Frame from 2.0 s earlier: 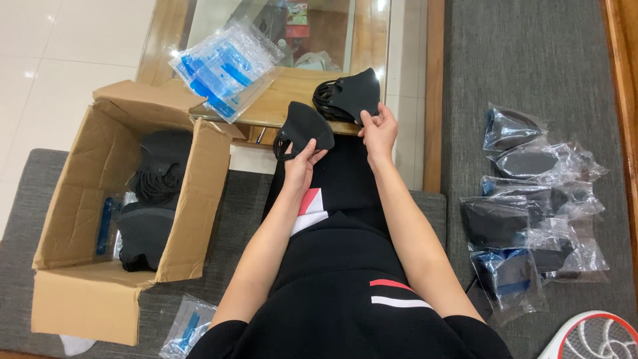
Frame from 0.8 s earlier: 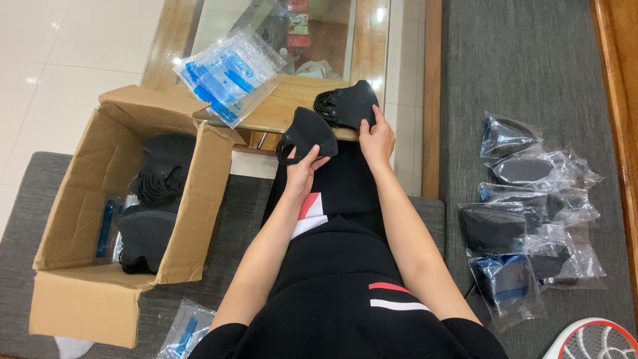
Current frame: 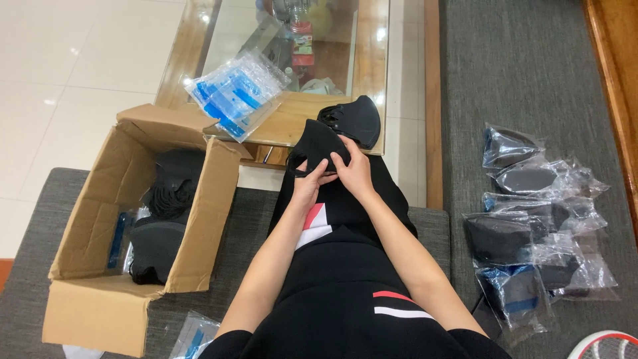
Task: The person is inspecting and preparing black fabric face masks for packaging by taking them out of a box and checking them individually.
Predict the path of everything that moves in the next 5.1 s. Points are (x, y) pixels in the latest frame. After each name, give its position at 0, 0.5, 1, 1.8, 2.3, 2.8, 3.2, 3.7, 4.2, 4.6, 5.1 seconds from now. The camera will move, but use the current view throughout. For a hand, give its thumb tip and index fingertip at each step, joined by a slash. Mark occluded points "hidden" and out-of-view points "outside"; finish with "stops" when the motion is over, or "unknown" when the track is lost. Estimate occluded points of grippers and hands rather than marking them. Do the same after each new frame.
black face mask: (320, 146) (321, 153) (319, 153) (313, 149) (358, 116) (358, 118) (357, 118) (354, 123) stops
left hand: (329, 158)/(327, 153) (337, 165)/(336, 160) (333, 162)/(332, 158) (327, 159)/(320, 151) (322, 156)/(302, 154) (323, 157)/(300, 156) (328, 159)/(309, 150) (330, 161)/(323, 153) (327, 164)/(323, 159) stops
right hand: (332, 152)/(338, 133) (337, 141)/(333, 127) (332, 143)/(334, 137) (334, 147)/(332, 141) (369, 131)/(375, 126) (372, 134)/(381, 125) (369, 133)/(382, 125) (333, 163)/(340, 146) (331, 168)/(337, 152) (332, 168)/(339, 149) (338, 168)/(341, 151)

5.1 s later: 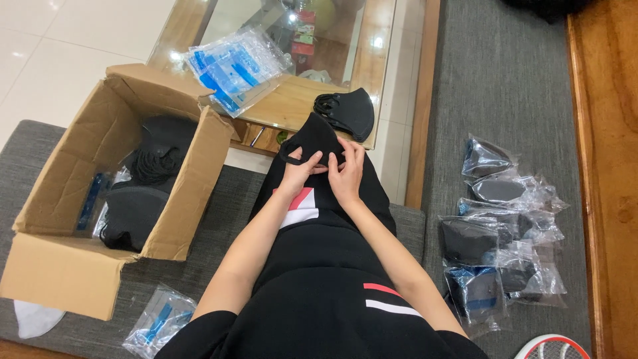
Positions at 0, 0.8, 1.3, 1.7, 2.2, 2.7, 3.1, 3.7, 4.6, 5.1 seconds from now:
black face mask: (316, 139) (315, 135) (353, 108) (351, 109) (350, 109) (355, 109) (355, 109) (355, 109) (355, 109) hidden
black face mask: hidden hidden (303, 136) (303, 136) (311, 130) (314, 131) (317, 135) (318, 141) (314, 127) (354, 108)
left hand: (323, 150)/(321, 148) (324, 152)/(319, 144) (311, 147)/(298, 139) (312, 148)/(303, 137) (320, 144)/(306, 137) (325, 142)/(323, 138) (327, 149)/(325, 143) (330, 156)/(328, 150) (321, 146)/(302, 142) (317, 147)/(306, 136)
right hand: (332, 155)/(338, 138) (337, 146)/(336, 143) (363, 126)/(366, 126) (364, 127)/(376, 126) (358, 127)/(369, 120) (328, 139)/(333, 127) (333, 138)/(340, 119) (336, 131)/(335, 126) (333, 142)/(330, 136) (363, 129)/(367, 129)

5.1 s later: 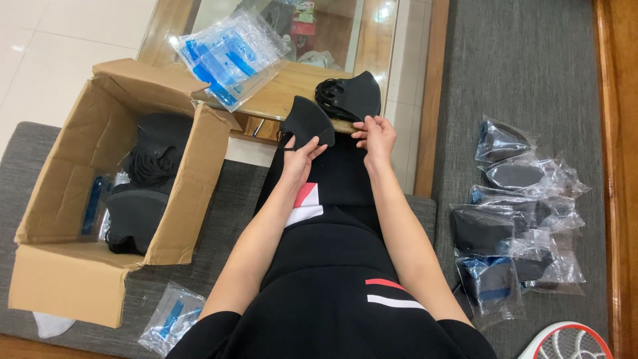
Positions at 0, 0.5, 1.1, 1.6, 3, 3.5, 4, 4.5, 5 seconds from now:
black face mask: (309, 122) (310, 122) (316, 123) (316, 126) (347, 87) (357, 97) stops
left hand: (319, 137)/(307, 126) (319, 139)/(308, 128) (327, 137)/(321, 133) (329, 139)/(325, 135) (318, 135)/(314, 133) stops
right hand: (368, 116)/(371, 116) (368, 119)/(376, 120) (336, 127)/(337, 120) (336, 126)/(334, 114) (363, 109)/(365, 107) (370, 113)/(378, 109) (369, 115)/(379, 105) (368, 115)/(373, 107) (355, 120)/(357, 111)

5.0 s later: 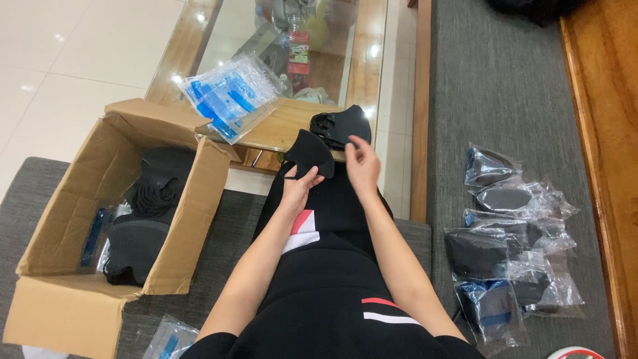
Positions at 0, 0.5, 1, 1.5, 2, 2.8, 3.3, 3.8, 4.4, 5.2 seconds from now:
stack of black face masks: (343, 127) (343, 127) (343, 127) (343, 127) (343, 127) (342, 121) (345, 112) (350, 110) (350, 116) (350, 115)
black face mask: (310, 155) (304, 154) (304, 154) (342, 116) (350, 126) (349, 125) hidden hidden hidden hidden
left hand: (319, 166)/(314, 161) (317, 163)/(312, 159) (313, 160)/(311, 158) (312, 162)/(310, 154) (311, 162)/(310, 154) (313, 157)/(313, 150) (331, 120)/(323, 87) (342, 134)/(347, 99) (343, 139)/(345, 121) (343, 139)/(347, 118)
right hand: (348, 146)/(349, 138) (323, 163)/(321, 156) (322, 163)/(321, 158) (351, 131)/(354, 127) (365, 135)/(372, 128) (351, 137)/(374, 125) (344, 136)/(362, 121) (347, 134)/(353, 117) (357, 138)/(359, 126) (351, 139)/(360, 116)

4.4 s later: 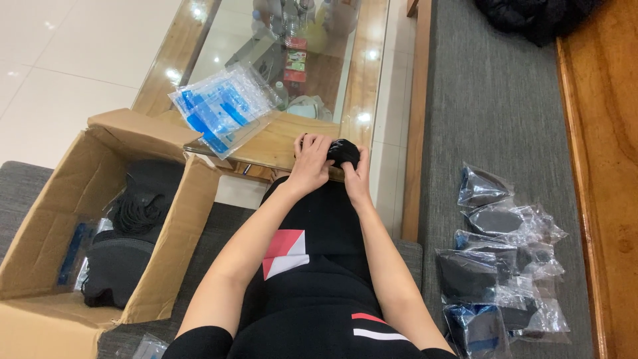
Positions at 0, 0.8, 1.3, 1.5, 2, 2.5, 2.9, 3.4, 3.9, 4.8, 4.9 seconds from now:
stack of black face masks: (338, 153) (338, 154) (340, 153) (340, 155) (340, 156) (340, 157) (339, 158) (313, 181) (307, 177) (354, 162) (357, 159)
left hand: (332, 163)/(335, 145) (332, 164)/(337, 143) (329, 164)/(334, 143) (330, 167)/(335, 144) (321, 166)/(340, 141) (322, 169)/(343, 140) (331, 163)/(299, 129) (314, 167)/(309, 155) (306, 162)/(312, 162) (309, 171)/(305, 174) (312, 159)/(309, 157)
right hand: (347, 163)/(349, 151) (341, 165)/(351, 142) (342, 165)/(349, 143) (343, 165)/(352, 143) (345, 167)/(348, 147) (344, 167)/(346, 150) (341, 167)/(348, 157) (319, 183)/(324, 173) (314, 181)/(323, 174) (358, 167)/(371, 159) (359, 162)/(387, 159)

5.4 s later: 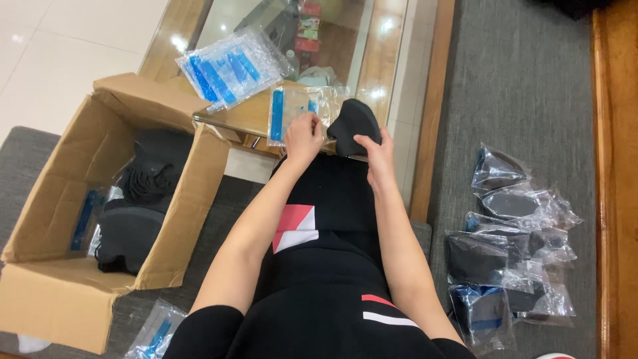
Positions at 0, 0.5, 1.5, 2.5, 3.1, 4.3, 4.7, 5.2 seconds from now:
stack of black face masks: (355, 128) (347, 138) (346, 144) (354, 138) (364, 135) (330, 170) (334, 142) (350, 125)
clear plastic bag with blue print: (304, 114) (298, 112) (302, 94) (322, 107) (351, 114) (328, 169) (331, 144) (350, 122)
left hand: (318, 124)/(318, 125) (317, 132)/(331, 123) (319, 129)/(324, 109) (333, 140)/(351, 118) (333, 153)/(306, 122) (323, 160)/(319, 147) (319, 141)/(312, 115) (339, 135)/(336, 109)
right hand: (347, 129)/(378, 122) (345, 140)/(367, 131) (343, 148)/(355, 144) (347, 140)/(357, 135) (374, 127)/(380, 133) (350, 139)/(363, 131) (338, 154)/(362, 127) (352, 137)/(375, 106)

